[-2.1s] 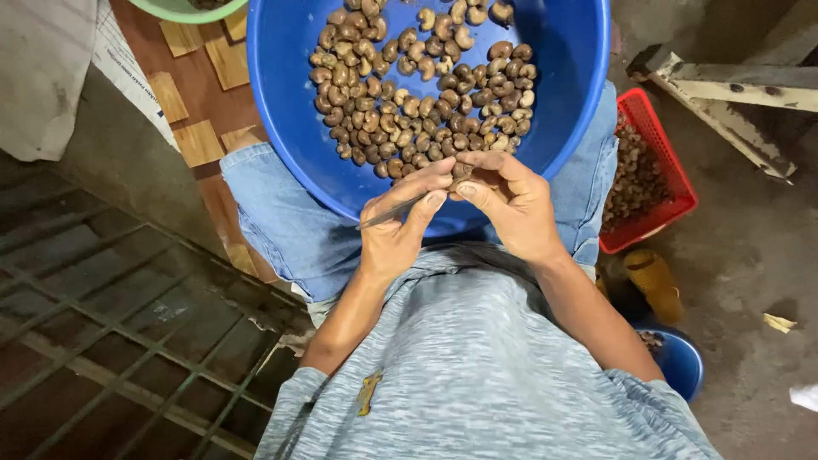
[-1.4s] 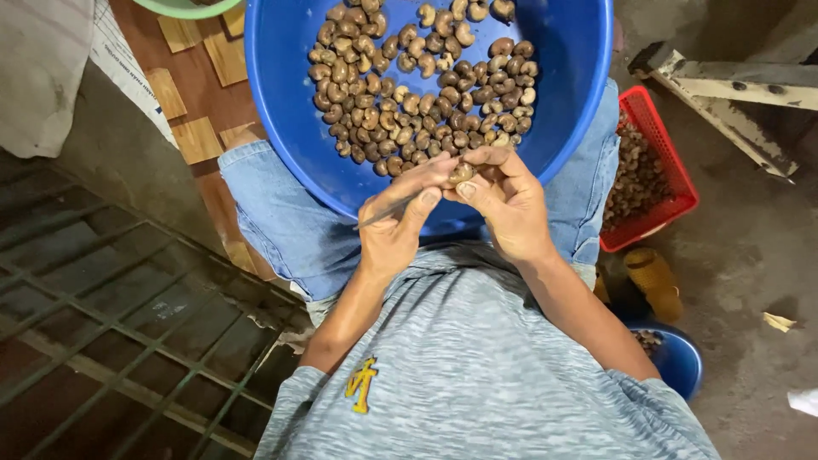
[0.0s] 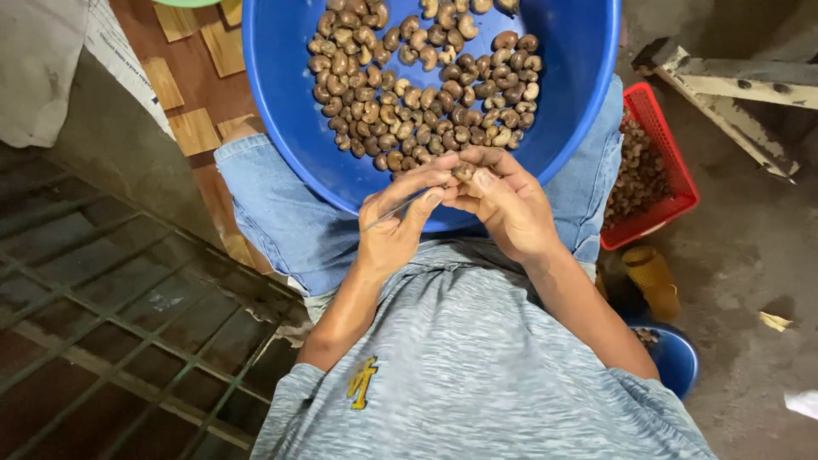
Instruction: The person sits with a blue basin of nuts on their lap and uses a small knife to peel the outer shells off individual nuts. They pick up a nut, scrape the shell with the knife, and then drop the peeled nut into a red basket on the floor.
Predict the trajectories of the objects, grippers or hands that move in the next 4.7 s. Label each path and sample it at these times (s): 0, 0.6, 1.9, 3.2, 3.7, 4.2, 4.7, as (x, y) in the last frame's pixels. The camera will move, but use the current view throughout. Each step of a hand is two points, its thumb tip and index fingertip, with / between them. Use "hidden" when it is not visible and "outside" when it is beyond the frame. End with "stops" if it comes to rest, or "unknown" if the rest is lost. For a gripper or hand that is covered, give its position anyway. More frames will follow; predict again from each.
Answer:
small metal knife: (397, 208) (401, 212) (405, 212) (407, 214) (405, 202) (384, 187) (394, 180)
brown cashew nut: (463, 172) (466, 170) (465, 172) (465, 173) (499, 170) hidden hidden
left hand: (437, 190)/(447, 173) (438, 196)/(450, 181) (442, 197)/(453, 180) (447, 194)/(457, 178) (441, 189)/(447, 176) (409, 177)/(422, 161) (422, 167)/(435, 153)
right hand: (481, 171)/(467, 152) (471, 185)/(467, 150) (465, 190)/(471, 155) (459, 184)/(469, 166) (492, 179)/(498, 155) (654, 262)/(668, 259) (654, 297)/(664, 282)

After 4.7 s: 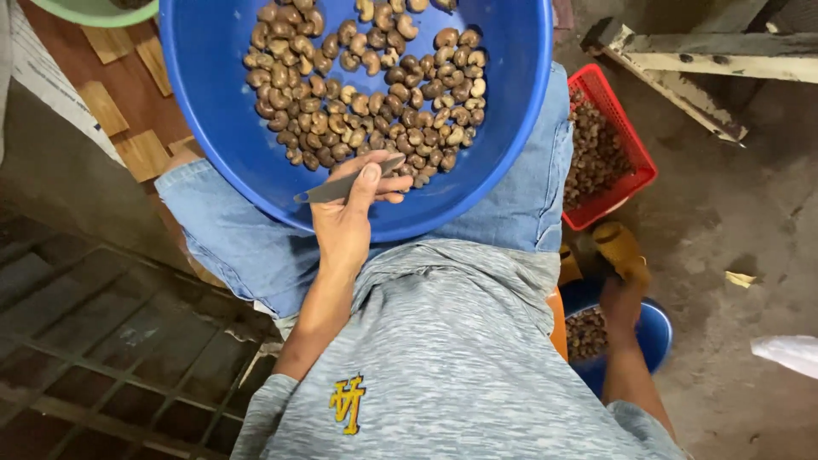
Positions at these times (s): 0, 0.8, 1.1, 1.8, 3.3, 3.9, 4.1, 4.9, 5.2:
small metal knife: (343, 185) (326, 196) (329, 197) (339, 203) (346, 216) stops
left hand: (370, 170)/(382, 154) (351, 185)/(360, 163) (354, 185)/(364, 163) (368, 186)/(380, 165) (378, 196)/(390, 176) (379, 195)/(389, 175) (376, 193)/(388, 173) stops
right hand: (617, 272)/(625, 256) (457, 12)/outside (423, 21)/outside (412, 177)/(399, 153) (402, 184)/(407, 153) (408, 182)/(405, 153) stops

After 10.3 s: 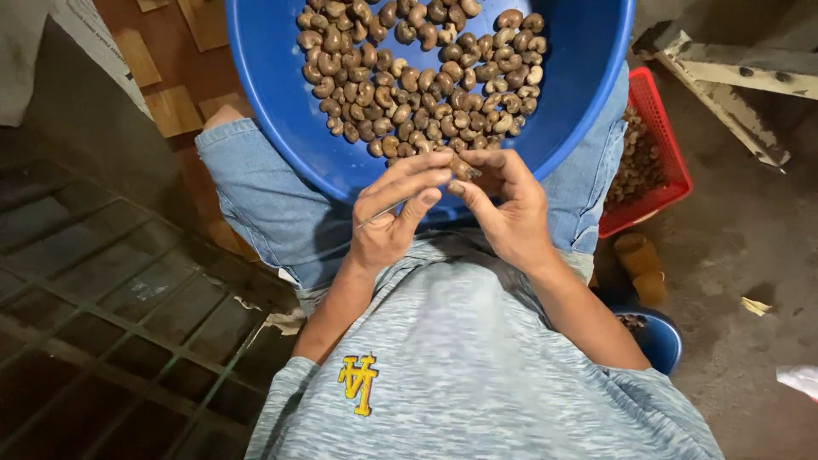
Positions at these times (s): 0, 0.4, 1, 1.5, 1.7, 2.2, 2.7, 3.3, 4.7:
small metal knife: (392, 206) (389, 205) (392, 204) (393, 206) (391, 203) (394, 201) (384, 184) (387, 171) (376, 172)
left hand: (433, 192)/(445, 171) (429, 187)/(444, 169) (431, 186)/(447, 167) (428, 188)/(445, 166) (428, 186)/(442, 164) (430, 181)/(443, 161) (420, 174)/(426, 155) (420, 159)/(428, 142) (408, 161)/(415, 140)
right hand: (453, 185)/(466, 154) (453, 185)/(465, 158) (452, 181)/(465, 157) (455, 184)/(469, 160) (458, 184)/(470, 158) (462, 184)/(477, 161) (667, 159)/(670, 163) (637, 340)/(635, 343) (472, 34)/(465, 12)

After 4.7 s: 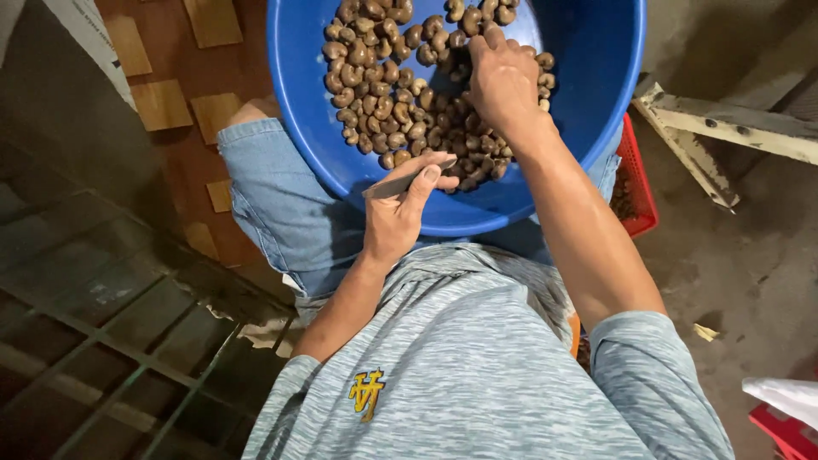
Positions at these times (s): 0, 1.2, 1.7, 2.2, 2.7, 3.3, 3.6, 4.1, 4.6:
small metal knife: (403, 183) (412, 211) (418, 214) stops
left hand: (435, 175)/(441, 155) (454, 200)/(465, 179) (460, 201)/(474, 182) (461, 203)/(473, 184) (455, 199)/(468, 179) (463, 201)/(480, 183) (456, 197)/(473, 178) stops
right hand: (486, 66)/(481, 45) (478, 197)/(480, 171) (481, 196)/(483, 170) (479, 194)/(486, 169) (478, 194)/(479, 173) (476, 195)/(477, 173) (477, 192)/(477, 168) (503, 181)/(489, 160) (489, 190)/(488, 159)

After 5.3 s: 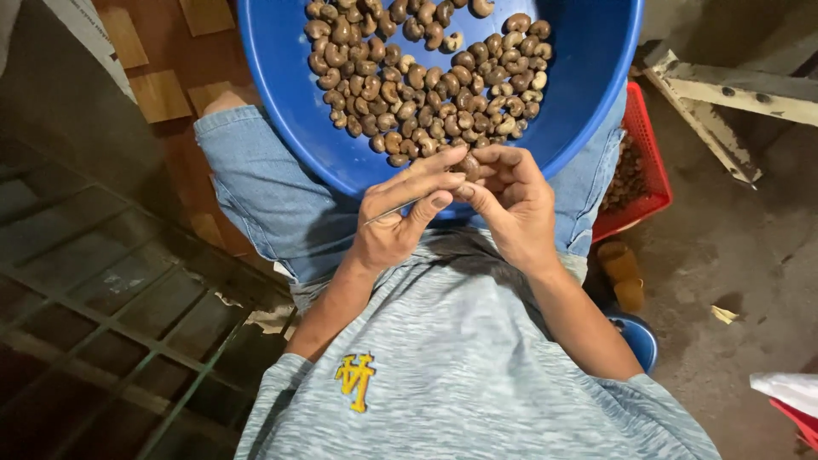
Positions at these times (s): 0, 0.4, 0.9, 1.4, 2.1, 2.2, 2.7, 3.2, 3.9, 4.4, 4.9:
small metal knife: (400, 206) (399, 203) (403, 212) (409, 213) (403, 171) (404, 171) (383, 175) (384, 173) (386, 192) (389, 198) (391, 202)
brown cashew nut: (468, 166) (467, 170) (475, 178) (482, 188) hidden hidden hidden hidden hidden hidden hidden
brown cashew nut: hidden hidden hidden hidden hidden hidden hidden hidden (449, 150) (458, 163) (468, 161)
left hand: (449, 191)/(462, 170) (442, 185)/(454, 162) (452, 195)/(467, 175) (464, 204)/(471, 191) (425, 162)/(439, 152) (430, 160)/(445, 153) (412, 167)/(426, 152) (412, 167)/(425, 147) (419, 170)/(435, 146) (427, 180)/(444, 159) (434, 184)/(450, 161)
right hand: (465, 183)/(478, 152) (459, 189)/(474, 153) (464, 191)/(478, 162) (473, 199)/(484, 169) (610, 359)/(610, 369) (614, 338)/(604, 365) (553, 57)/(557, 24) (461, 11)/outside (450, 167)/(444, 130) (452, 179)/(453, 138) (473, 173)/(458, 147)

